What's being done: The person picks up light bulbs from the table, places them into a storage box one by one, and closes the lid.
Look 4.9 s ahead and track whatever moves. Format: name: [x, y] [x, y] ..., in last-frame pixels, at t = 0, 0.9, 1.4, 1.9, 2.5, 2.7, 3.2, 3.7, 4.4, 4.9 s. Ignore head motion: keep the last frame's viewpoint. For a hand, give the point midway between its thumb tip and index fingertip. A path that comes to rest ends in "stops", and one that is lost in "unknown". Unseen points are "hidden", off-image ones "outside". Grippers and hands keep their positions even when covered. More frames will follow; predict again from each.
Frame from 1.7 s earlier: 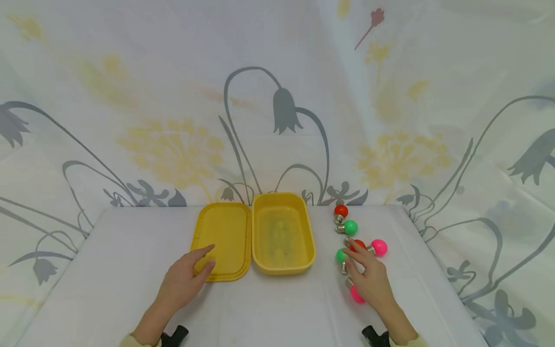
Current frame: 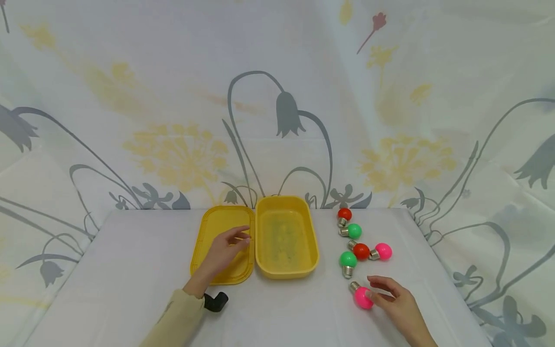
pink light bulb: [362, 296] [363, 296] [363, 295] [363, 296] [363, 295] [364, 294] [365, 285] [356, 272] [343, 257] [327, 244]
left hand: [252, 234] [260, 230] [266, 229] stops
right hand: [367, 282] [363, 291] [365, 293] [364, 293] [364, 292] [365, 291] [367, 281] [357, 268] [344, 254] [330, 243]

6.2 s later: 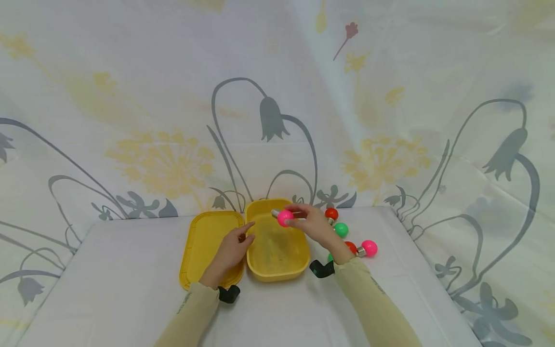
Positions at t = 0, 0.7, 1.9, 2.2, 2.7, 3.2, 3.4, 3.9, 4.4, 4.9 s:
pink light bulb: [284, 217] [274, 215] [266, 223] [267, 229] [265, 231] [257, 237] stops
right hand: [287, 216] [275, 215] [269, 223] [269, 228] [269, 228] [267, 227] [267, 225] [274, 218] [281, 218] [298, 222]

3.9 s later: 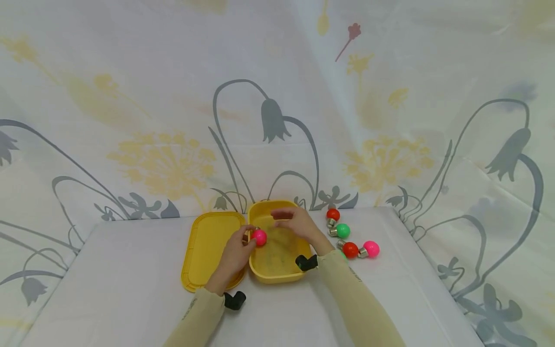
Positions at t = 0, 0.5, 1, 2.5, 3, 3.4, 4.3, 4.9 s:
green light bulb: [338, 260] [338, 260] [338, 260] [338, 260] [338, 260] [338, 264] [338, 273] [339, 273]
right hand: [275, 218] [282, 219] [300, 223] [345, 249] [344, 254] [342, 258] [341, 267] [341, 269]

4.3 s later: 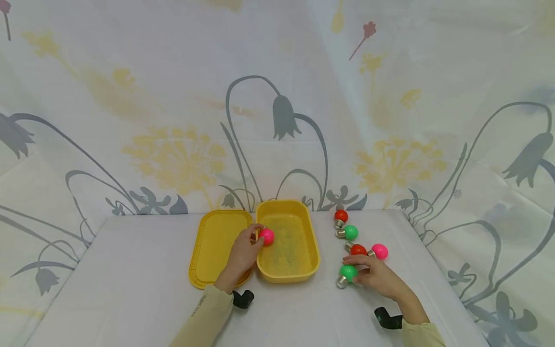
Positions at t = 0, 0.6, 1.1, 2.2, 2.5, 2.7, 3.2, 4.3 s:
green light bulb: [347, 275] [348, 275] [348, 275] [346, 261] [345, 257] [344, 254] [339, 248] [323, 236]
right hand: [348, 269] [349, 271] [349, 271] [347, 257] [347, 254] [345, 252] [340, 245] [326, 235]

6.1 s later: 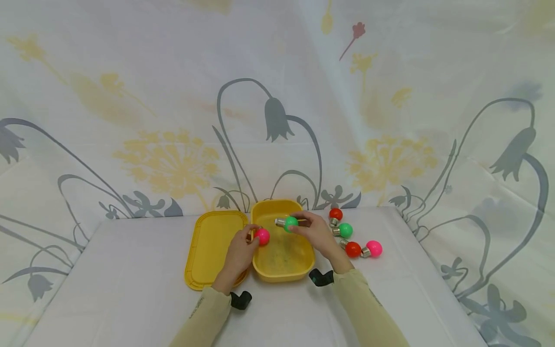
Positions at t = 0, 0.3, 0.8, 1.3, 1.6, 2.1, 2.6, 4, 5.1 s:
green light bulb: [289, 224] [284, 222] [282, 221] [279, 222] [279, 220] [276, 218] [276, 223] [276, 229] [275, 229]
right hand: [292, 221] [287, 219] [284, 220] [281, 219] [280, 219] [278, 216] [279, 221] [276, 225] [284, 215]

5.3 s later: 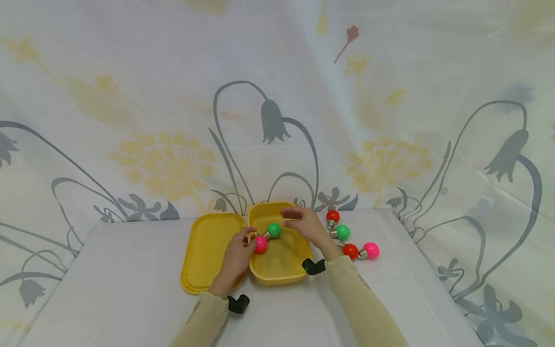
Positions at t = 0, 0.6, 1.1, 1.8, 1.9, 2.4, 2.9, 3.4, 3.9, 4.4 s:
right hand: [284, 217] [296, 218] [305, 219] [327, 227] [330, 229] [344, 235] [348, 240] [351, 243] [351, 247] [349, 250]

